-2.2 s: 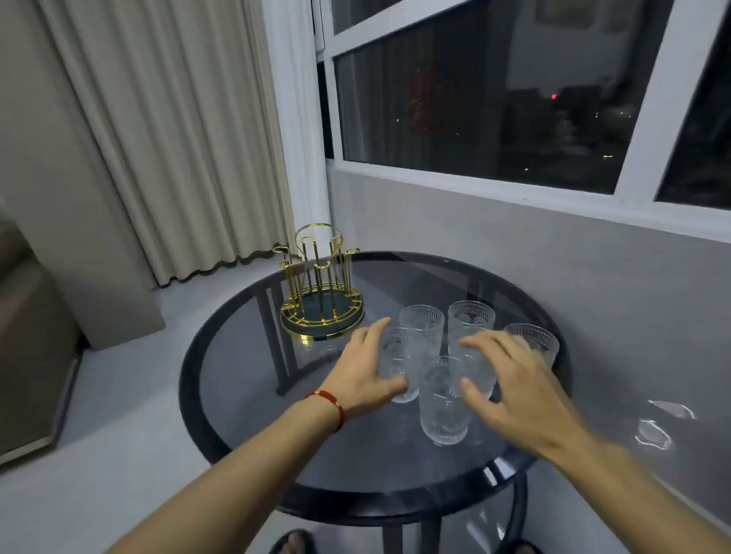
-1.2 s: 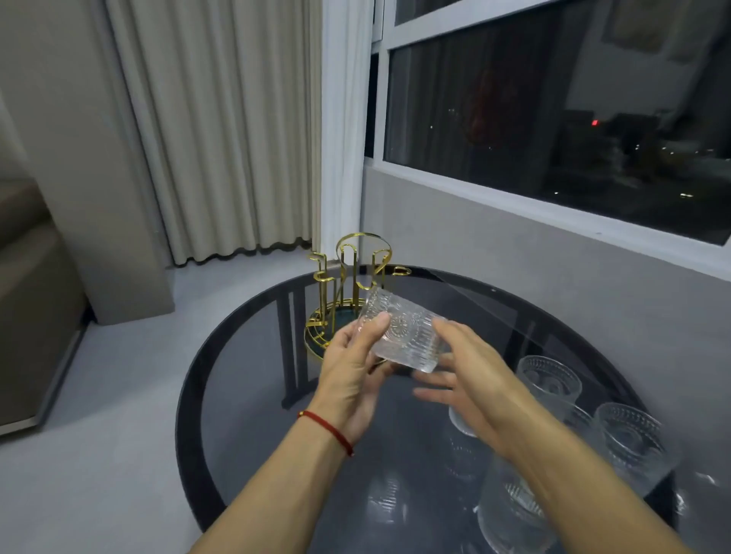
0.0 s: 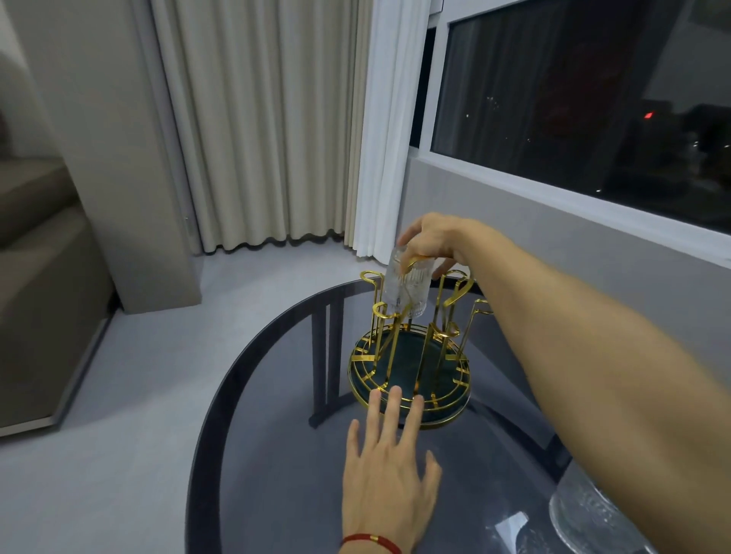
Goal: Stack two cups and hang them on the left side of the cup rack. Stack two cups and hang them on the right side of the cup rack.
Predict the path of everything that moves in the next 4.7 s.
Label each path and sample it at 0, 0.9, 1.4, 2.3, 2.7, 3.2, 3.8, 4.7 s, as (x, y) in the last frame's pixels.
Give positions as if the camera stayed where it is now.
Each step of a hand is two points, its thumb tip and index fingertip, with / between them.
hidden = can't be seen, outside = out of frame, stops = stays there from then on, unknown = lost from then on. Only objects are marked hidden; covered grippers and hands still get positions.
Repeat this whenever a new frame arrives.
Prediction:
clear ribbed glass cup: outside outside outside (586, 489) (597, 444) (551, 275) (470, 266) (450, 297)
left hand: (435, 445)/(419, 384) (443, 448)/(428, 391) outside (617, 498)/(562, 450) (513, 441)/(514, 442) (457, 459)/(437, 397) (448, 457)/(439, 394) (444, 457)/(435, 395)
right hand: (400, 272)/(397, 252) (490, 267)/(479, 257) outside outside/(672, 453) (623, 467)/(658, 397) (551, 262)/(591, 230) (471, 261)/(483, 225) (461, 298)/(456, 260)

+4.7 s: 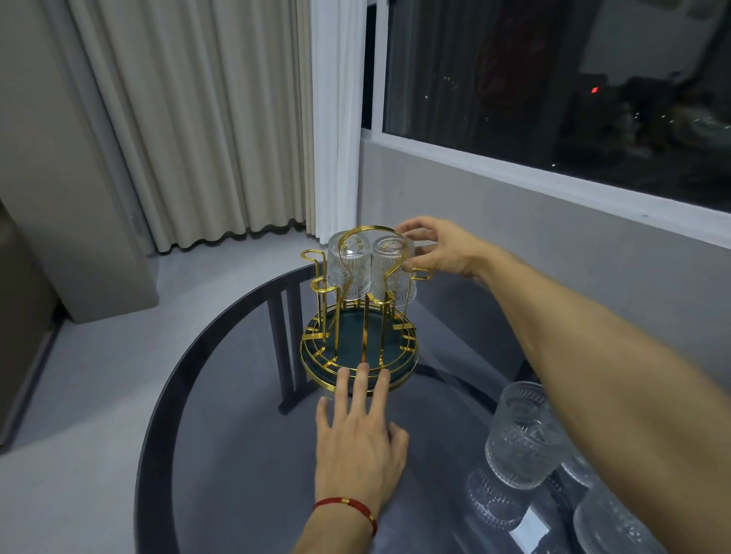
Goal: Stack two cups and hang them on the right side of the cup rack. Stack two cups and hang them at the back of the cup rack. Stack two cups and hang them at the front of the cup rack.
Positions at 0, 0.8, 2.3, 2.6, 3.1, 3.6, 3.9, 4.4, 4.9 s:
clear ribbed glass cup: (527, 435) (535, 433) (380, 267) (295, 220) (309, 228) (313, 277) stops
clear ribbed glass cup: (614, 524) (614, 524) (614, 524) (614, 524) (614, 524) (614, 524) (614, 524) (614, 524) (641, 510)
left hand: (394, 417)/(384, 362) (592, 494)/(505, 378) (388, 417)/(376, 367) (385, 422)/(378, 368) (382, 419)/(376, 370) (381, 415)/(377, 370) (378, 416)/(377, 371) (449, 437)/(439, 375) outside/(629, 445)
right hand: (403, 269)/(397, 233) (658, 441)/(637, 423) (380, 264)/(405, 200) (282, 198)/(311, 158) (288, 208)/(312, 176) (302, 260)/(314, 243) (299, 265)/(316, 254) (445, 432)/(430, 402) outside

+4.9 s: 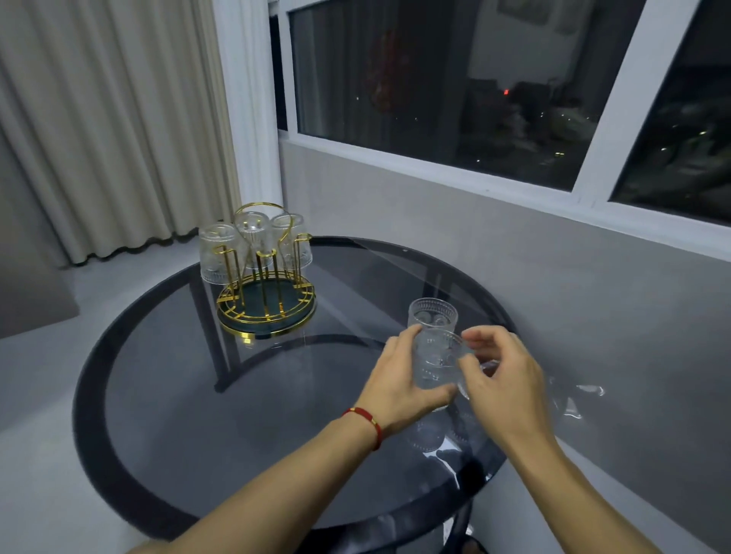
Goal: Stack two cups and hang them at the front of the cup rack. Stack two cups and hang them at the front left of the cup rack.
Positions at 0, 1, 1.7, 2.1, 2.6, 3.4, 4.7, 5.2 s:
clear ribbed glass cup: (437, 364) (307, 324) (320, 228) (303, 243) (303, 257) stops
clear ribbed glass cup: (432, 319) (432, 319) (432, 319) (432, 319) (431, 324) (430, 332) (239, 242) (233, 259)
left hand: (457, 387)/(423, 323) (303, 318)/(285, 309) (288, 347)/(280, 320) (285, 346)/(278, 317) (285, 345)/(277, 317) (438, 342)/(406, 289) (287, 358)/(278, 313) (291, 359)/(280, 322)
right hand: (468, 360)/(461, 338) (327, 320)/(320, 321) (316, 219)/(338, 188) (294, 231)/(308, 204) (293, 248)/(304, 222) (473, 336)/(447, 318) (233, 226)/(251, 193) (214, 242)/(230, 213)

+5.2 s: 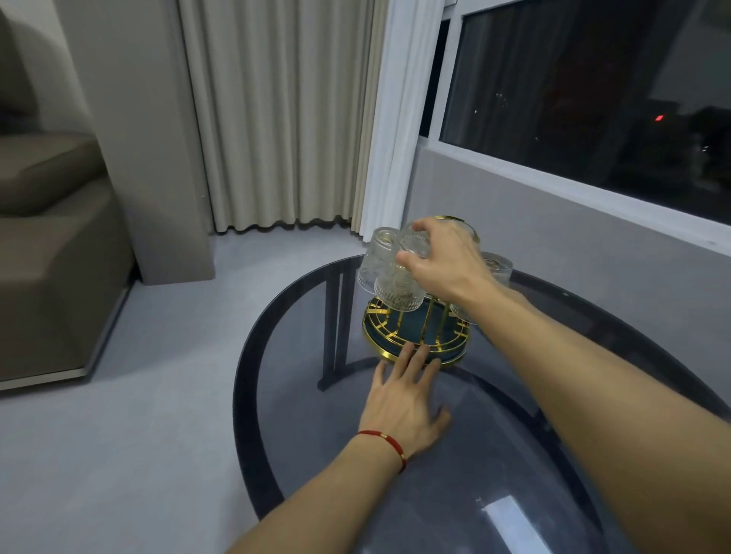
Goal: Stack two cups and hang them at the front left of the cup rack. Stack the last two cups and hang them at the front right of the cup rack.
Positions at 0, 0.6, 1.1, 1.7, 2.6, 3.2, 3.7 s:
clear ribbed glass cup: (404, 273) (402, 287) stops
clear ribbed glass cup: outside outside outside outside (562, 295) (469, 300) (475, 311)
left hand: (447, 406)/(436, 355) (466, 402)/(472, 364) (568, 450)/(569, 379) outside/(636, 418) (436, 394)/(428, 352) (432, 402)/(424, 366) (425, 400)/(425, 379)
right hand: (399, 253)/(415, 222) (425, 279)/(430, 252) (705, 477)/outside (642, 551)/(668, 403) (523, 264)/(539, 233) (439, 272)/(456, 254) (440, 283)/(458, 263)

